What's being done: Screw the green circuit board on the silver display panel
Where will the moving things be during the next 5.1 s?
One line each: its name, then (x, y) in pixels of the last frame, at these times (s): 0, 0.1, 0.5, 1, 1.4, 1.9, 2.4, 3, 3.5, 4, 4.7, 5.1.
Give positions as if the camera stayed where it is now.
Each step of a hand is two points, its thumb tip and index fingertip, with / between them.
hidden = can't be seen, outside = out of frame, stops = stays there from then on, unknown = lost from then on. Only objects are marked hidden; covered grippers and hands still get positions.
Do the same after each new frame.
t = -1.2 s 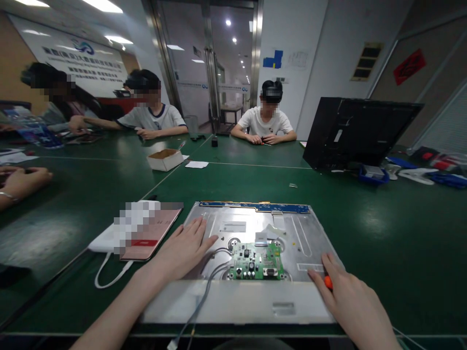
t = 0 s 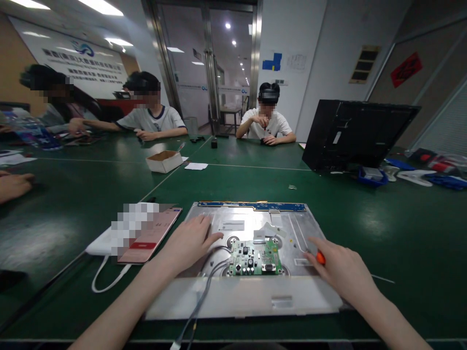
green circuit board: (255, 258) (255, 258) (255, 258) (255, 258) (255, 258) (255, 258) (255, 258) (253, 258) (255, 251) (254, 234) (254, 258) (255, 257)
orange-handled screwdriver: (321, 258) (314, 251) (297, 231) (289, 229) (288, 230) (265, 221) (241, 220) (273, 268) (281, 244) (280, 233) (277, 261) (286, 243)
small black screw: (222, 238) (222, 238) (222, 238) (221, 236) (231, 223) (232, 224) hidden hidden hidden hidden hidden hidden
left hand: (222, 231)/(213, 229) (225, 231)/(218, 229) (217, 241)/(221, 236) (220, 240)/(221, 237) (234, 226)/(230, 230) (216, 260)/(219, 258) (216, 267)/(215, 266) (231, 228)/(232, 228) (228, 214)/(228, 216) (228, 215)/(229, 218) (230, 218)/(230, 223) (236, 256)/(240, 241)
right hand: (306, 254)/(304, 244) (301, 251)/(297, 238) (290, 235)/(288, 237) (281, 233)/(276, 227) (282, 230)/(277, 233) (262, 224)/(256, 226) (238, 223)/(235, 223) (262, 278)/(254, 260) (268, 235)/(262, 231) (266, 227)/(263, 226) (266, 279)/(265, 262) (273, 268)/(266, 238)

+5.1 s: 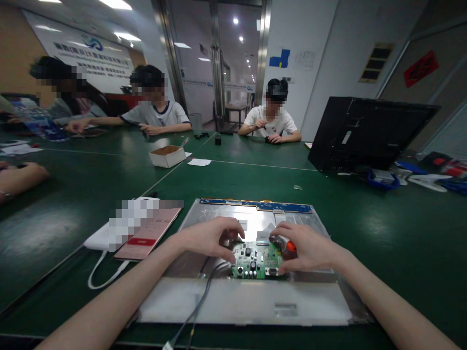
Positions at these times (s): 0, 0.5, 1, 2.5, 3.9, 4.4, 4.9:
green circuit board: (258, 261) (257, 261) (257, 261) (275, 261) stops
orange-handled screwdriver: (290, 247) (286, 255) (288, 254) (308, 224) (286, 210) (283, 208) (285, 213)
left hand: (237, 259)/(242, 243) (240, 258)/(241, 245) (240, 258)/(240, 245) (255, 222)/(256, 216) (253, 241)/(251, 244) stops
right hand: (276, 274)/(269, 240) (274, 285)/(262, 245) (276, 286)/(261, 244) (304, 202)/(298, 215) (288, 199)/(286, 209) (287, 201)/(285, 205) (284, 201)/(287, 198)

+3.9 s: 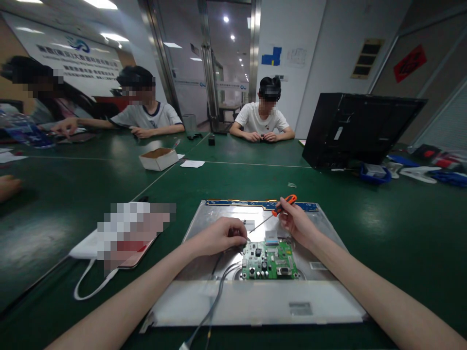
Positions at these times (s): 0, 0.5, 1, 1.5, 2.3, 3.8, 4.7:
orange-handled screwdriver: (278, 209) (276, 207) (277, 212) (277, 212) (249, 202) (253, 214) (256, 216)
right hand: (280, 198)/(279, 208) (279, 199)/(278, 204) (276, 200)/(280, 197) (276, 201)/(279, 196) (243, 211)/(242, 189) (251, 219)/(241, 205) (246, 220)/(251, 216)

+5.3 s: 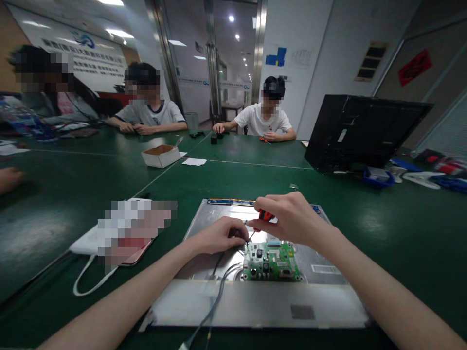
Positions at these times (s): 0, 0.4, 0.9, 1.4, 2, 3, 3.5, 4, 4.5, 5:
right hand: (249, 221)/(258, 217) (260, 220)/(255, 215) (264, 224)/(257, 216) (260, 225)/(258, 218) (261, 228)/(260, 218) (255, 223)/(261, 214) (259, 221)/(259, 213) (263, 224)/(257, 215) (263, 224)/(256, 213) (255, 225)/(255, 213)

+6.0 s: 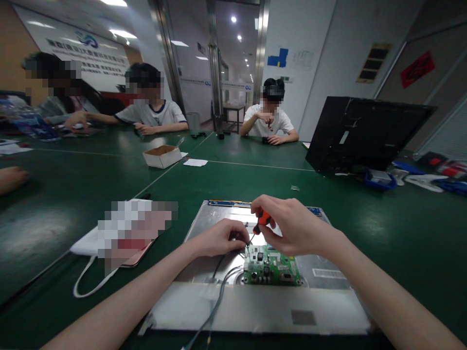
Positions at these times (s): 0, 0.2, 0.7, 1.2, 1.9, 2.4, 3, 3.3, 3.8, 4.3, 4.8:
right hand: (262, 230)/(251, 217) (262, 228)/(251, 215) (254, 225)/(251, 218) (255, 227)/(250, 215) (256, 229)/(252, 216) (258, 228)/(250, 212) (256, 227)/(252, 216) (257, 231)/(254, 220) (256, 235)/(257, 228) (253, 231)/(255, 223) (256, 227)/(252, 217)

